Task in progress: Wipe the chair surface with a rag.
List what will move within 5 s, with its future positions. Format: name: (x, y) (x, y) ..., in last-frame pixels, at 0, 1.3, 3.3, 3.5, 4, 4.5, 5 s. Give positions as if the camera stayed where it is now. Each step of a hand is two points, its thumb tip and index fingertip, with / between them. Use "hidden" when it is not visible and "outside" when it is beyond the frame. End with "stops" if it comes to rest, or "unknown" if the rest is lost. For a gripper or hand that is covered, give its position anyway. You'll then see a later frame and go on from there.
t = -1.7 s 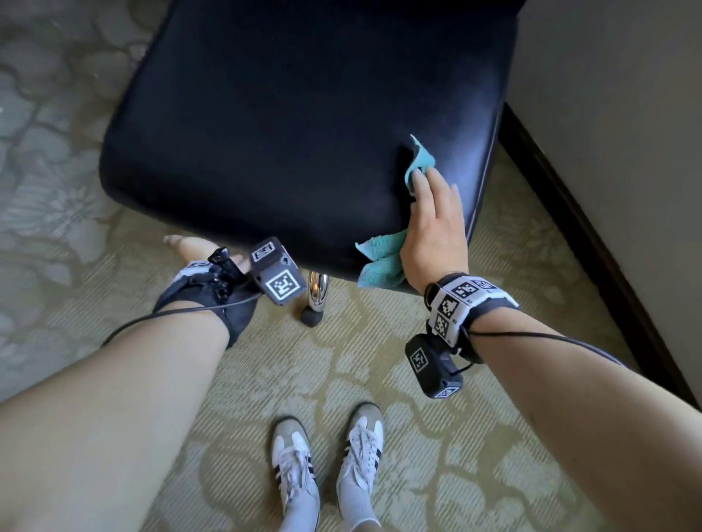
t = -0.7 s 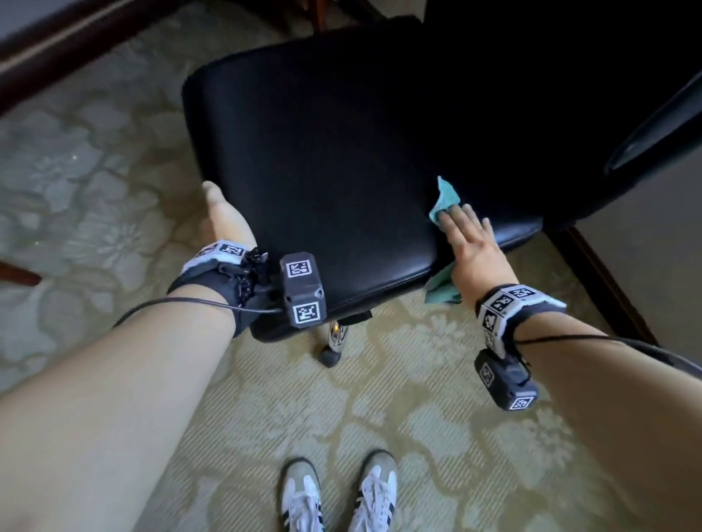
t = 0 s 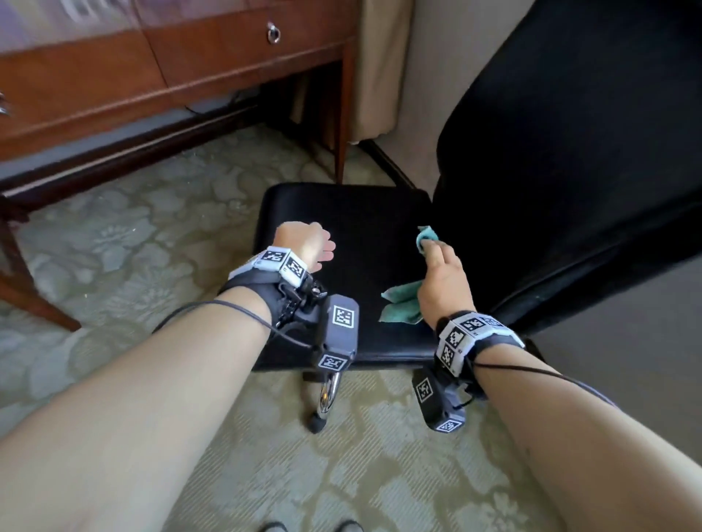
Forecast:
black office chair: (494, 219) outside hidden hidden hidden hidden outside
teal rag: (411, 285) outside hidden hidden hidden (649, 235) outside
left hand: (319, 231)/(334, 238) outside unknown
right hand: (435, 275)/(425, 237) outside unknown

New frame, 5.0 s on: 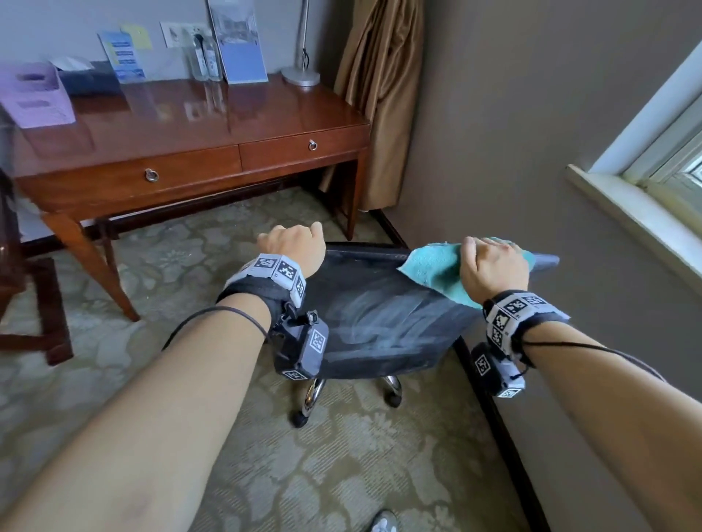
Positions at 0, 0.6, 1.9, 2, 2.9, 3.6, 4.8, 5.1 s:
black office chair: (367, 318) (340, 323) (495, 316) (500, 313) (490, 309) (489, 312) (437, 316) (403, 319)
teal rag: (450, 269) (409, 260) (495, 263) (501, 256) (506, 262) (505, 259) (503, 254) (477, 255)
left hand: (303, 228)/(305, 247) (272, 196)/(300, 210) (417, 221)/(410, 246) (423, 223)/(414, 259) (441, 210)/(419, 242) (442, 217)/(421, 251) (319, 226)/(309, 259) (310, 228)/(307, 256)
right hand: (472, 244)/(473, 266) (339, 237)/(350, 262) (513, 235)/(510, 255) (525, 225)/(519, 244) (541, 240)/(535, 263) (537, 243)/(530, 264) (504, 230)/(495, 252) (423, 230)/(421, 254)

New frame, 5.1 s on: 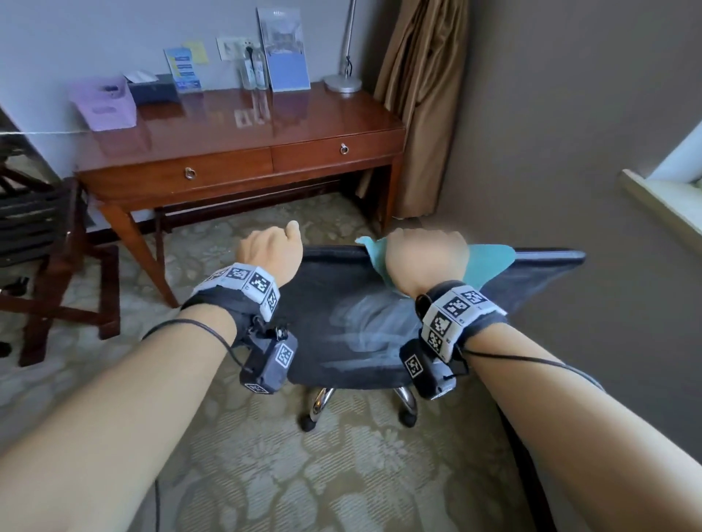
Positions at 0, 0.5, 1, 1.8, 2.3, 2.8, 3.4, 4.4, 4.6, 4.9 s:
black office chair: (367, 324) (349, 333) (366, 340) (349, 340) (355, 356) (357, 360) (347, 352) (359, 342) (359, 334) (351, 351)
teal rag: (466, 261) (418, 266) (369, 266) (296, 248) (294, 267) (309, 267) (337, 259) (389, 272) (356, 262) (386, 284)
left hand: (287, 220)/(289, 250) (277, 216)/(270, 240) (257, 223)/(260, 227) (216, 234)/(260, 238) (223, 252)/(269, 242) (235, 247)/(274, 262) (258, 243)/(274, 234) (331, 228)/(330, 231) (312, 222)/(323, 214) (366, 243)/(353, 254)
right hand: (402, 228)/(405, 256) (350, 221)/(366, 231) (285, 244)/(307, 232) (251, 277)/(240, 249) (269, 290)/(248, 271) (278, 285)/(267, 260) (306, 287)/(303, 263) (334, 288)/(328, 264) (340, 276)/(347, 260) (348, 296)/(347, 271)

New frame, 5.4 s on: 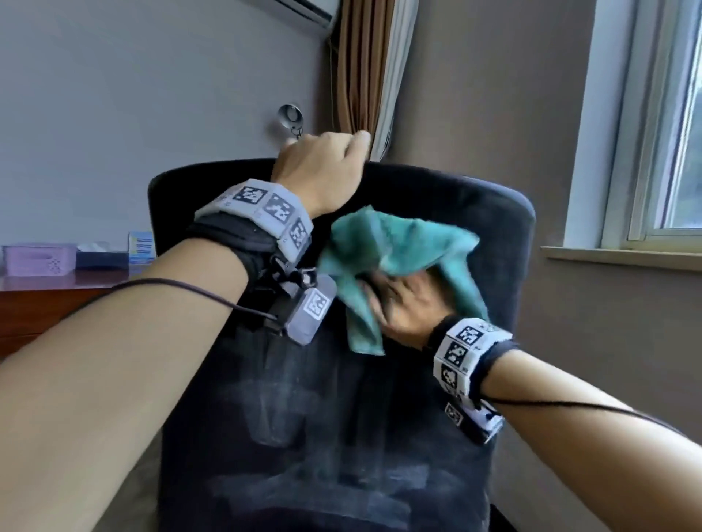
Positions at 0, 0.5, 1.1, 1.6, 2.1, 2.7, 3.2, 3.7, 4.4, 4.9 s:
black office chair: (335, 373) (330, 370) (335, 380) (339, 376) (343, 372) (360, 357) (357, 391) (349, 362) (339, 355) (350, 343)
teal rag: (395, 255) (451, 252) (496, 261) (531, 269) (486, 230) (459, 259) (318, 305) (273, 270) (360, 183) (404, 188)
left hand: (360, 125)/(352, 169) (374, 130)/(374, 168) (384, 137)/(379, 177) unknown
right hand: (363, 276)/(364, 258) (412, 285)/(420, 265) unknown

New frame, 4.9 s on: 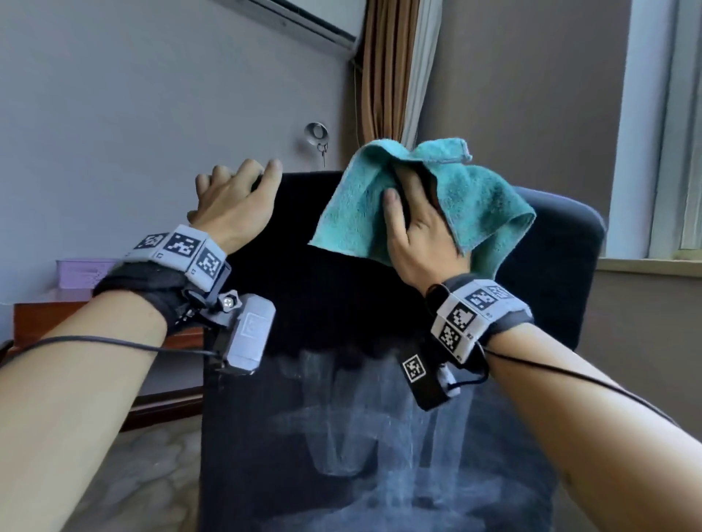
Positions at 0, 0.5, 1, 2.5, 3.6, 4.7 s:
black office chair: (378, 356) (386, 362) (402, 339) (369, 329) (387, 339) (343, 416)
teal rag: (433, 197) (504, 238) (291, 307) (249, 341) (261, 353) (267, 335)
left hand: (275, 162)/(268, 193) (216, 201)/(198, 216) (159, 290)/(209, 294) (158, 333)/(233, 351) (183, 386)/(219, 401) (188, 345)/(210, 357)
right hand: (392, 189)/(397, 156) (437, 272)/(469, 237) (264, 339)/(261, 310) (247, 370)/(240, 355) (272, 384)/(268, 367) (264, 361)/(263, 338)

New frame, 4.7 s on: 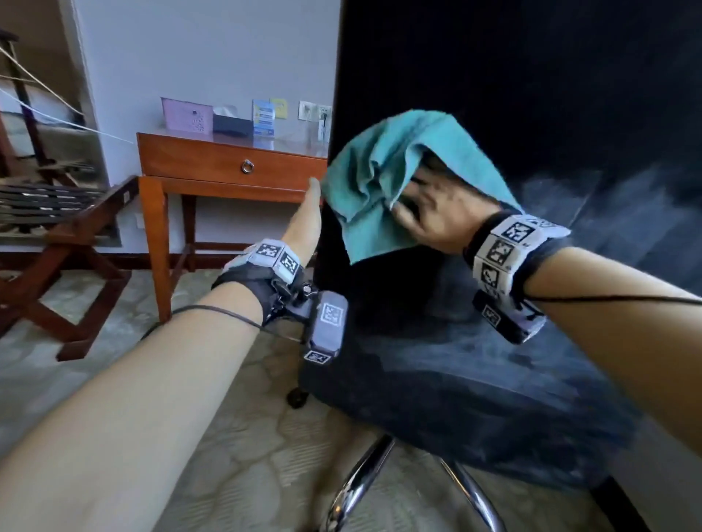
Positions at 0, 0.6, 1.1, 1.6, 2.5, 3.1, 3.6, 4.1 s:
black office chair: (461, 269) (500, 267) (529, 219) (525, 214) (529, 296) (470, 192) (478, 202) (505, 203)
teal rag: (395, 170) (486, 148) (432, 241) (454, 263) (593, 192) (622, 175) (634, 171) (666, 232)
left hand: (317, 166)/(327, 191) (350, 155)/(312, 167) (424, 175)/(339, 147) (438, 189)/(378, 145) (537, 236)/(529, 203) (684, 223)/outside outside outside
right hand: (391, 197)/(388, 175) (454, 179)/(451, 134) (424, 283)/(429, 261) (443, 282)/(443, 270) (641, 200)/(651, 159) outside outside outside

